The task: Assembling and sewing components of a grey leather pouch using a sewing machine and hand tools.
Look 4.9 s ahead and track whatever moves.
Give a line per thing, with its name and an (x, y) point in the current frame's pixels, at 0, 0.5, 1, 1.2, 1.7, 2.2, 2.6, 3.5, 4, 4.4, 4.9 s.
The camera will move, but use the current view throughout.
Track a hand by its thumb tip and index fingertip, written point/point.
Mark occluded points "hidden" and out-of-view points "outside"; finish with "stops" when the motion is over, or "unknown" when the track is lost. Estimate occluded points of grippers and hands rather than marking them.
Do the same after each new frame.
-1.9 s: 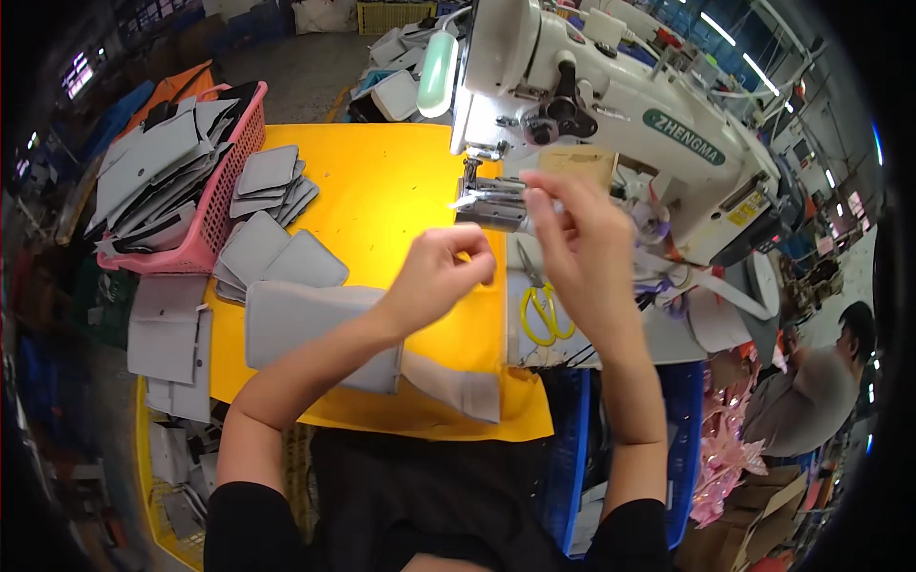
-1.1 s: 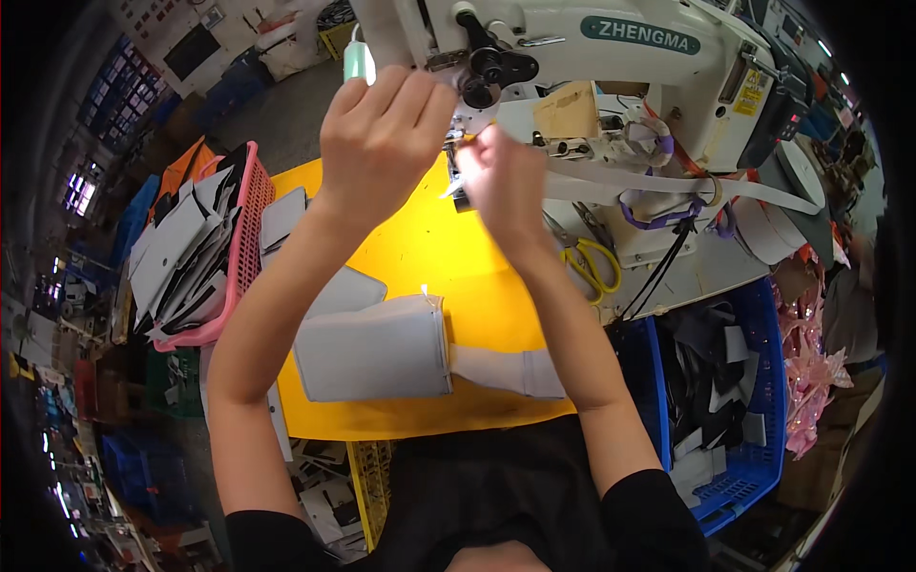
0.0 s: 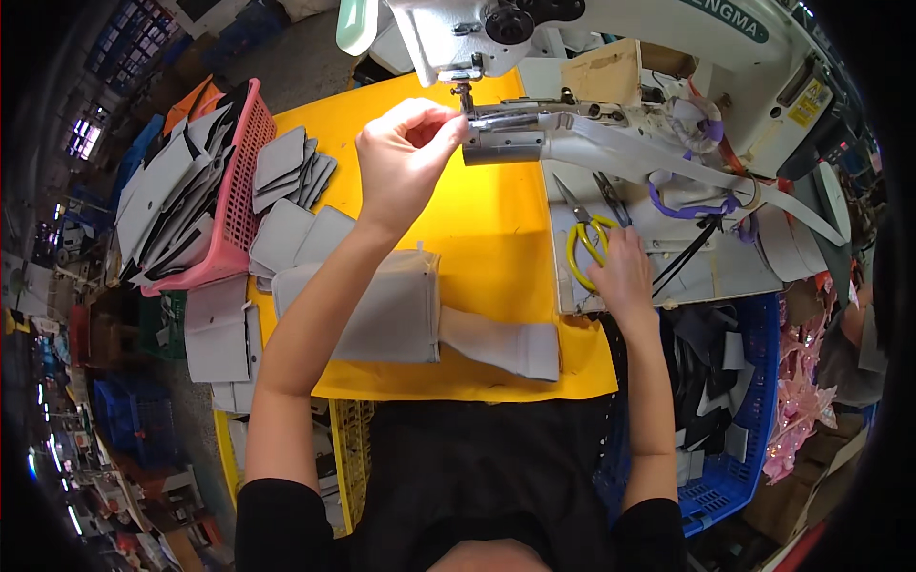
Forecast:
yellow-handled scissors: (584, 229) (533, 292) (537, 286) (546, 274) (591, 228) stops
grey pouch with strap: (365, 307) (365, 307) (365, 307) (365, 307) (365, 307) (365, 307) (365, 307) (365, 307) (365, 307) (365, 307) (367, 282)
left hand: (460, 131)/(461, 128) (474, 187)/(475, 183) (480, 187)/(484, 183) (476, 186)/(481, 182) (453, 134)/(454, 131) (462, 125)/(466, 122) (467, 120)/(474, 120) (471, 119)/(473, 120) (474, 120)/(468, 106) (458, 321)/(464, 306) (460, 353)/(478, 345)
right hand: (600, 264)/(607, 245) (521, 320)/(516, 303) (526, 310)/(521, 308) (531, 297)/(533, 307) (666, 241)/(670, 221) unknown

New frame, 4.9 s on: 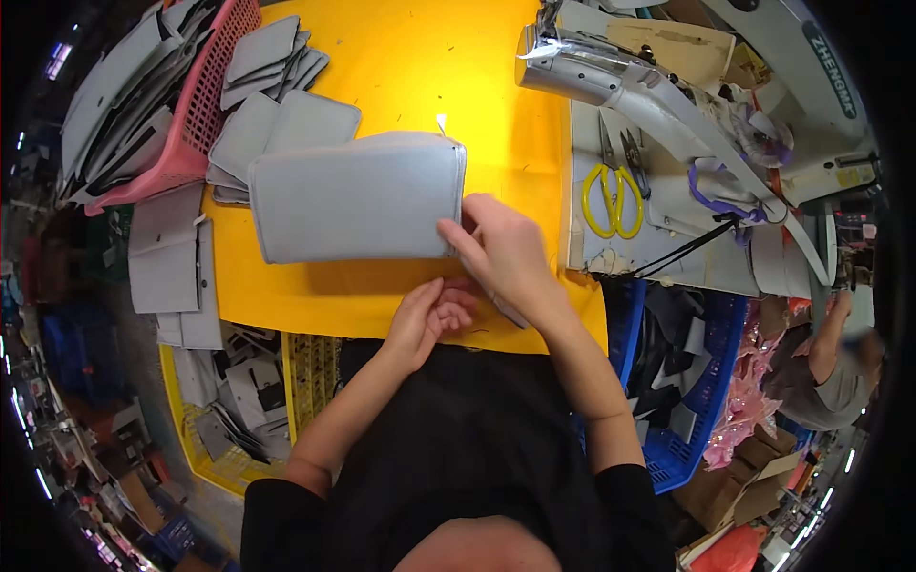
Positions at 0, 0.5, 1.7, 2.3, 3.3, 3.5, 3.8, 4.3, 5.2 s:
yellow-handled scissors: (610, 182) (610, 182) (610, 182) (610, 182) (610, 182) (610, 182) (603, 177) (500, 236) (624, 193)
grey pouch with strap: (358, 200) (318, 143) (377, 31) (383, 31) (329, 97) (330, 165) (314, 193) (315, 188) (307, 221)
left hand: (445, 292)/(464, 285) (419, 166)/(434, 133) (409, 59)/(457, 40) (448, 50)/(461, 45) (392, 131)/(412, 127) (384, 204)/(400, 199) (378, 230)/(391, 225) (382, 230)/(392, 225) (370, 267)/(382, 261)
right hand: (461, 226)/(472, 225) (487, 145)/(488, 156) (540, 96)/(538, 77) (801, 220)/(802, 201) (868, 232)/(866, 227) (733, 246)/(737, 232) (614, 211)/(622, 185) (491, 266)/(522, 252) (543, 230)/(550, 199)

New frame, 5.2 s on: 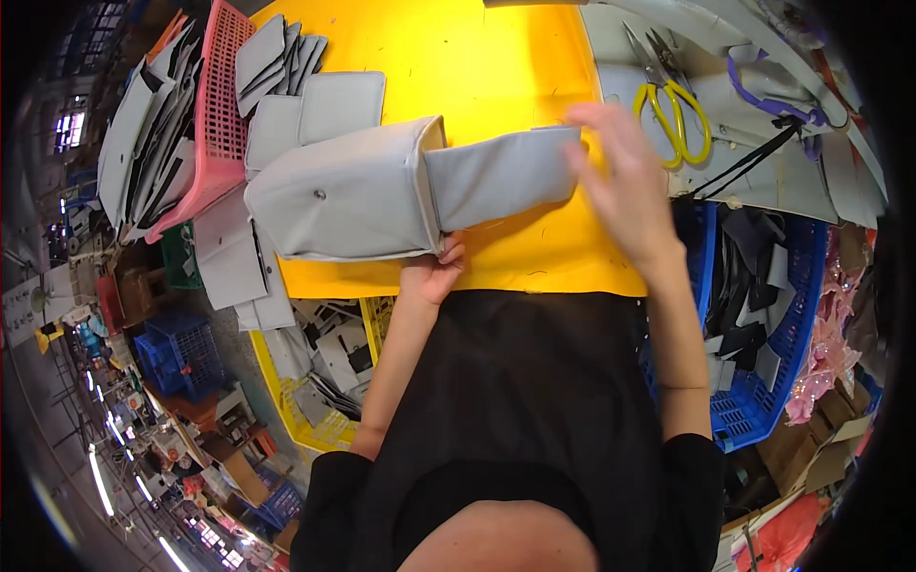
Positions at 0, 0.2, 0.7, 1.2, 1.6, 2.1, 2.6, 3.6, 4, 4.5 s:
grey pouch with strap: (346, 193) (360, 210) (378, 170) (388, 167) (362, 205) (429, 273) (444, 260) (452, 256) (486, 267) (484, 324)
left hand: (418, 223)/(427, 214) (429, 247)/(436, 240) (362, 222)/(375, 189) (392, 208)/(416, 186) (298, 208)/(296, 189) (378, 239)/(368, 196) (438, 207)/(462, 180) (433, 188)/(418, 157) (445, 195)/(426, 166) (480, 264)/(473, 260)
right hand: (572, 156)/(572, 121) (462, 199)/(459, 167) (491, 142)/(499, 141) (505, 154)/(506, 150) (567, 134)/(569, 134) (486, 225)/(477, 179) (493, 212)/(496, 189) (473, 196)/(458, 174) (492, 217)/(491, 195) (538, 202)/(544, 179)

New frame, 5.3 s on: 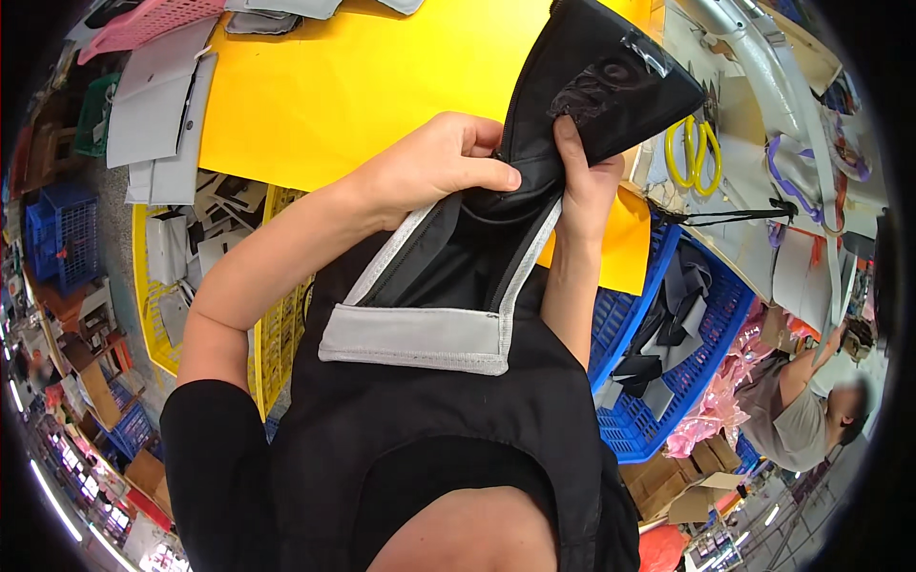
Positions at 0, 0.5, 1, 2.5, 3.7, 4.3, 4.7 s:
grey pouch with strap: (458, 257) (458, 252) (436, 168) (361, 177) hidden hidden hidden
left hand: (517, 179)/(525, 176) (498, 183)/(512, 162) (404, 92)/(398, 46) (283, 171)/(295, 138) outside outside outside
right hand: (557, 126)/(560, 111) (567, 128)/(573, 108) (521, 187)/(517, 152) (581, 168)/(575, 165) (615, 304)/(606, 304) (869, 321)/(865, 308) unknown

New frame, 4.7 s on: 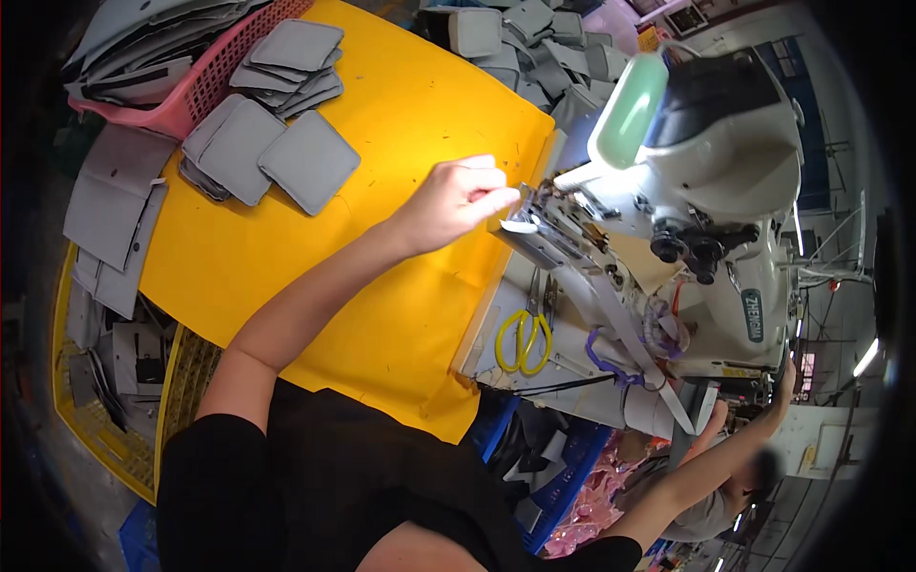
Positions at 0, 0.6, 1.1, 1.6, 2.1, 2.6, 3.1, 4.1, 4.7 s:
grey box-shaped pouch: hidden hidden hidden hidden hidden hidden hidden (460, 12) (364, 367)
grey binding tape: (618, 315) (618, 315) (618, 315) (593, 289) (594, 286) (594, 286) (608, 314) stops
left hand: (502, 197)/(494, 204) (507, 205)/(501, 208) (507, 235)/(512, 231) (525, 195)/(530, 190) (520, 205)/(523, 203) (522, 203)/(522, 203) (467, 106)/(468, 108) outside (388, 289)/(378, 303)
right hand: (765, 402)/(762, 383) (752, 398)/(751, 387) (610, 296)/(618, 277) (594, 282)/(600, 285) (596, 292)/(598, 302) (596, 295)/(594, 299) (523, 356)/(526, 351) (492, 342)/(496, 339) (448, 343)/(450, 330)

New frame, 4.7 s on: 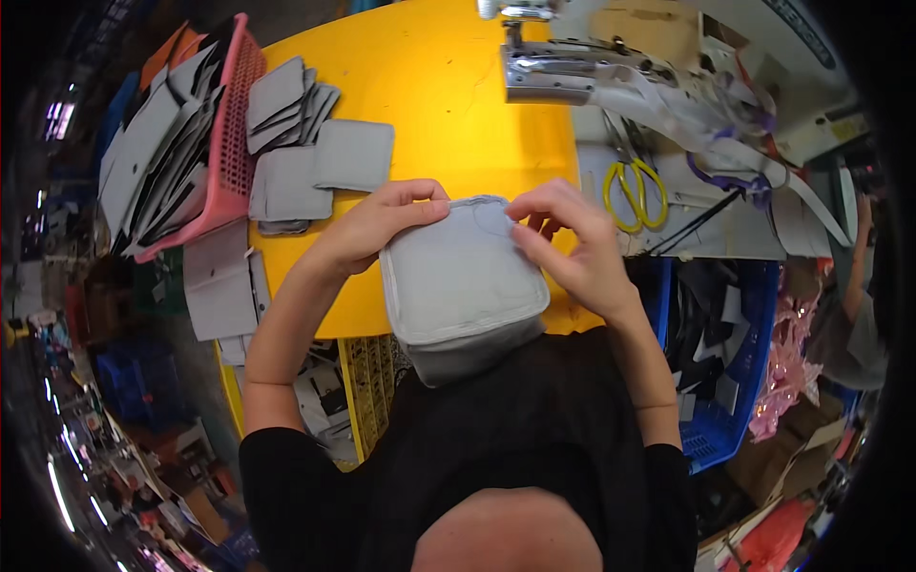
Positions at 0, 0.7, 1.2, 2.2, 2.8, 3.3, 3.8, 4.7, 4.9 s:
grey box-shaped pouch: (462, 286) (487, 275) (495, 290) (491, 300) (481, 301) (486, 303) (471, 314) (481, 317) (482, 316)
black thread snips: (638, 140) (638, 140) (638, 140) (638, 140) (638, 140) (629, 127) (552, 201) (542, 245) (534, 244)
left hand: (447, 207)/(450, 224) (476, 195)/(470, 212) (482, 215)/(474, 229) (485, 225)/(478, 237) (500, 227)/(487, 242) (502, 222)/(487, 237) (478, 255)/(468, 253) (489, 250)/(480, 255) (490, 237)/(480, 252)
right hand: (530, 226)/(523, 212) (530, 203)/(528, 195) (541, 225)/(535, 217) (547, 247)/(526, 237) (540, 249)/(527, 238) (627, 144)/(635, 134) (562, 221)/(557, 200) (531, 263)/(528, 239) (539, 261)/(534, 242)

